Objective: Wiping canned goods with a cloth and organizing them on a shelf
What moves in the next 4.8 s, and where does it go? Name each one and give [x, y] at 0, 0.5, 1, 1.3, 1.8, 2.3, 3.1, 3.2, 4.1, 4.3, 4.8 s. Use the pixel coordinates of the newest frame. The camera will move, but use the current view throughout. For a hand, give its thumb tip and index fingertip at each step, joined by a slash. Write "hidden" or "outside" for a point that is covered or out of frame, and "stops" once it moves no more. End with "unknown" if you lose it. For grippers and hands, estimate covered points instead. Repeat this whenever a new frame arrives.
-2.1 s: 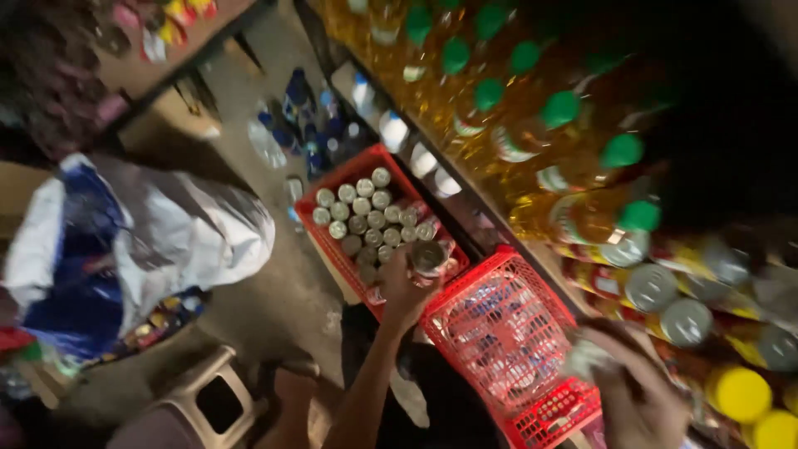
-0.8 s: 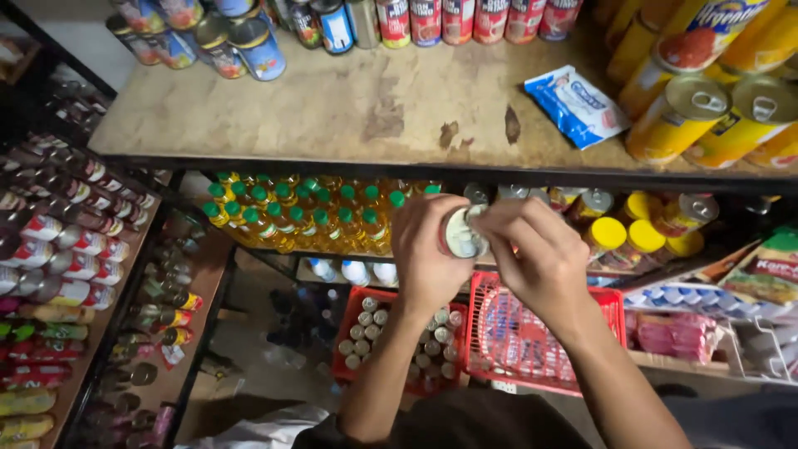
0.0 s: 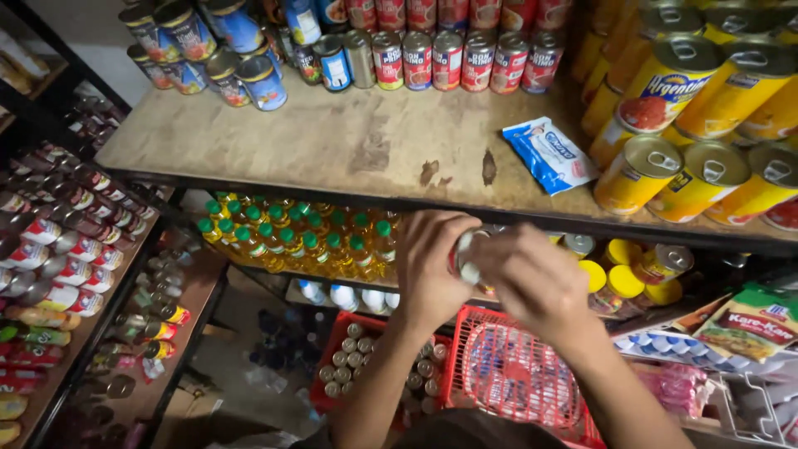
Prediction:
white wiping cloth: [469, 264] [462, 282] [469, 246] [461, 265] [447, 293] [458, 225] [429, 269] [450, 217] [435, 218] [433, 218] [447, 231]
red-labeled can with yellow band: [468, 256] [465, 252] [460, 243] [465, 286] [440, 254] [444, 237] [436, 228] [446, 241] [428, 226] [433, 229] [439, 208]
left hand: [472, 247]/[473, 221] [475, 244]/[468, 221] [468, 248]/[448, 202] [436, 252]/[457, 212] [424, 240]/[445, 209] [418, 211]/[445, 200] [431, 213]/[445, 201] [431, 214]/[448, 202] [391, 203]/[426, 204] [397, 199]/[432, 201] [409, 185]/[443, 189]
right hand: [480, 262]/[478, 274] [475, 261]/[473, 266] [481, 257]/[477, 259] [474, 287]/[458, 284] [462, 317]/[454, 293] [452, 259]/[436, 241] [456, 265]/[439, 270] [461, 246]/[443, 250] [440, 242]/[428, 247] [443, 241]/[432, 248] [456, 248]/[447, 254]

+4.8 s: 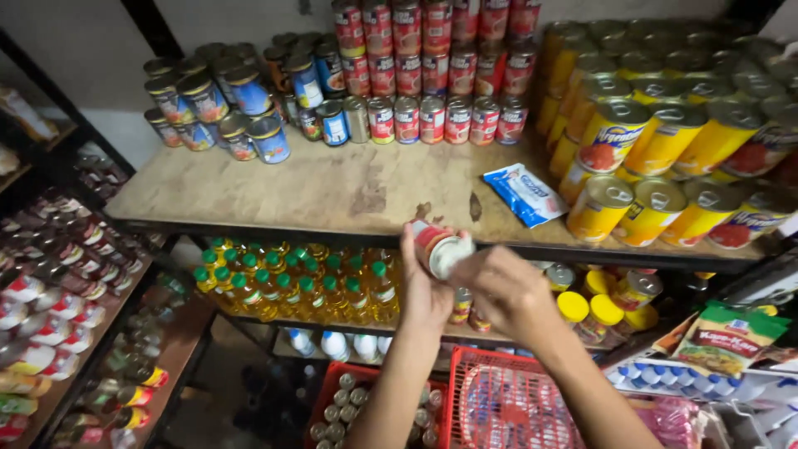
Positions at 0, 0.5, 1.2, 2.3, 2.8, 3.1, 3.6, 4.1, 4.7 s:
white wiping cloth: [454, 258] [519, 219] [509, 209] [504, 233] hidden hidden hidden [418, 364] [510, 263]
red-labeled can with yellow band: [439, 248] [445, 207] [463, 26] hidden hidden hidden hidden hidden hidden
red-labeled can with yellow band: hidden hidden hidden hidden hidden hidden [373, 382] [412, 329] [503, 306]
left hand: [412, 227]/[442, 232] [447, 179]/[436, 174] [491, 17]/outside [373, 310]/[368, 303] [357, 417]/[350, 411] [394, 405]/[393, 381] [380, 383]/[369, 372] [398, 317]/[404, 305] [480, 265]/[500, 259]
right hand: [463, 272]/[455, 279] [517, 234]/[516, 234] [518, 224]/[512, 219] [523, 243]/[533, 256] unknown

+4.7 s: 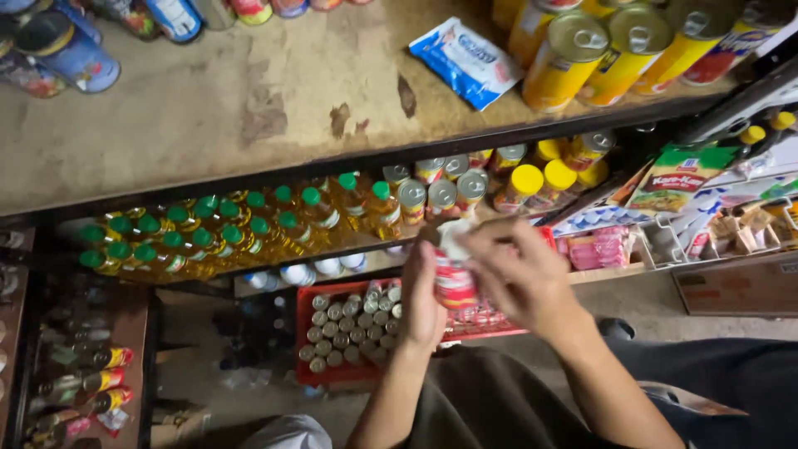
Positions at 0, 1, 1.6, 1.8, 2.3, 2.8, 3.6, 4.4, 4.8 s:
white wiping cloth: [454, 237] [441, 233] [401, 289] [368, 284] [281, 299] [376, 207] [358, 249] [413, 238] [398, 251]
red-labeled can with yellow band: [454, 272] [439, 250] [381, 252] [345, 270] [250, 293] [369, 224] [341, 216] [362, 249] [370, 216]
left hand: [420, 236]/[440, 210] [406, 221]/[420, 195] [371, 259]/[385, 219] [359, 262]/[352, 240] [260, 270]/[246, 267] [341, 208]/[358, 184] [317, 207]/[353, 165] [366, 233]/[396, 168] [345, 238]/[370, 180]
right hand: [465, 273]/[457, 263] [453, 262]/[453, 263] [395, 300]/[395, 279] [376, 298]/[378, 261] [298, 265]/[283, 228] [393, 235]/[372, 227] [387, 262]/[373, 262] [412, 231]/[402, 241] [407, 246]/[406, 226]

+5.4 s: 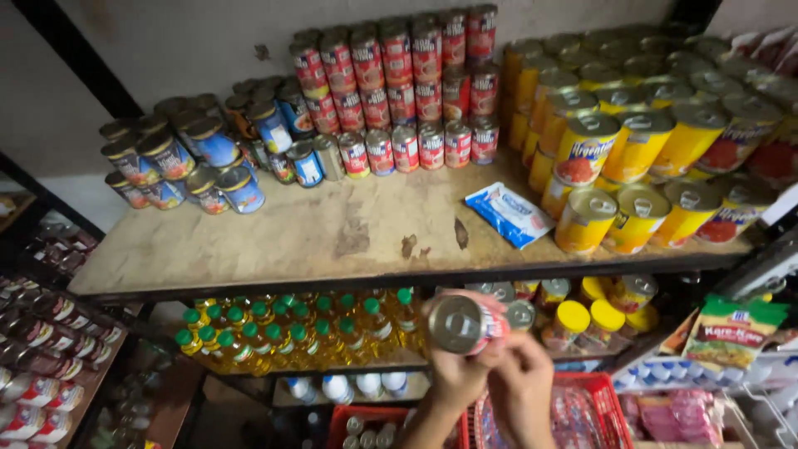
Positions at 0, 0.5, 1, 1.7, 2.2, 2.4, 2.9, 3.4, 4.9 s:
white wiping cloth: [499, 327] [532, 309] [499, 191] hidden hidden hidden [506, 315] [524, 355] [486, 383]
red-labeled can with yellow band: [468, 323] [478, 281] [488, 185] [454, 37] [459, 45] [459, 45] [459, 45] [459, 45] hidden
left hand: [499, 333]/[471, 304] [491, 281]/[476, 262] [428, 224]/[422, 207] [405, 229]/[388, 215] [402, 229]/[390, 220] [402, 229]/[389, 221] [460, 285]/[454, 274] [521, 363]/[528, 332] [498, 387]/[475, 386]
right hand: [496, 345]/[498, 338] [513, 305]/[519, 292] [470, 197]/[473, 181] [443, 48]/[460, 48] [460, 53]/[464, 38] [450, 70]/[453, 70] [505, 322]/[496, 296] [522, 360]/[511, 314] [494, 395]/[483, 377]

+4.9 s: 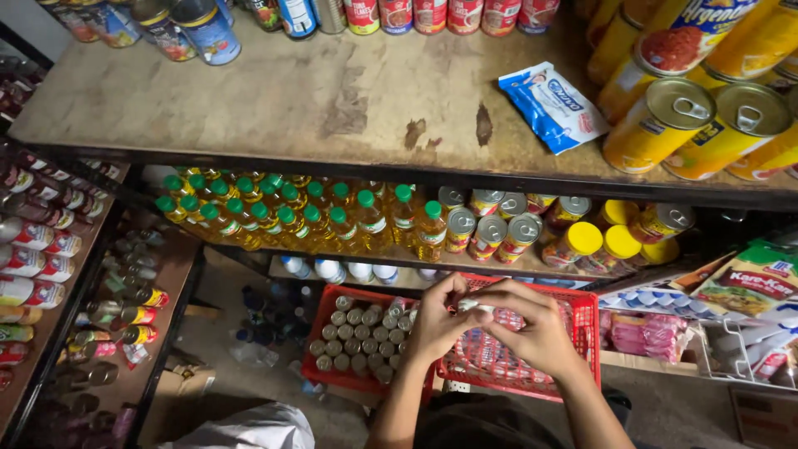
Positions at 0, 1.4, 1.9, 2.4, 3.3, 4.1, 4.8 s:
white wiping cloth: [474, 306] hidden hidden [453, 361] [385, 350] [415, 240] [447, 234]
red-labeled can with blue band: hidden hidden hidden [364, 305] [370, 321] [393, 267] [439, 268]
left hand: [487, 313]/[461, 306] [367, 334]/[365, 324] [400, 313]/[401, 306] [380, 310]/[380, 300] [342, 310]/[378, 289] [382, 243]/[390, 217] [420, 235]/[450, 225]

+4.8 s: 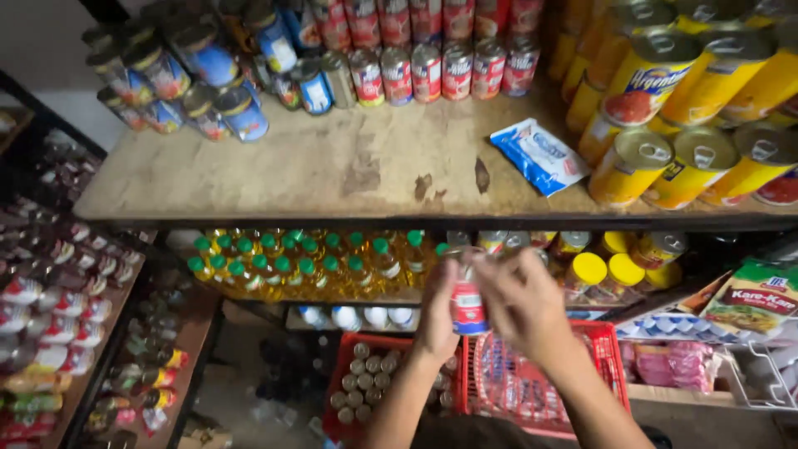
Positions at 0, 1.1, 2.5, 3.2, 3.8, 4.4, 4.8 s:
white wiping cloth: [471, 259] [444, 315] [425, 321] [439, 307] [443, 244] [438, 269] [443, 261]
red-labeled can with blue band: [466, 294] [442, 273] [423, 268] [416, 266] [432, 270] [419, 235] [427, 255]
left hand: [445, 263]/[473, 252] [418, 255]/[452, 241] [407, 249]/[422, 240] [416, 255]/[420, 227] [408, 247]/[430, 227] [393, 217]/[433, 216] [396, 230]/[430, 236]
right hand: [483, 286]/[471, 264] [467, 322]/[469, 333] [440, 319]/[444, 323] [449, 306]/[458, 305] [450, 264]/[458, 265] [451, 271]/[447, 275] [457, 279]/[454, 286]

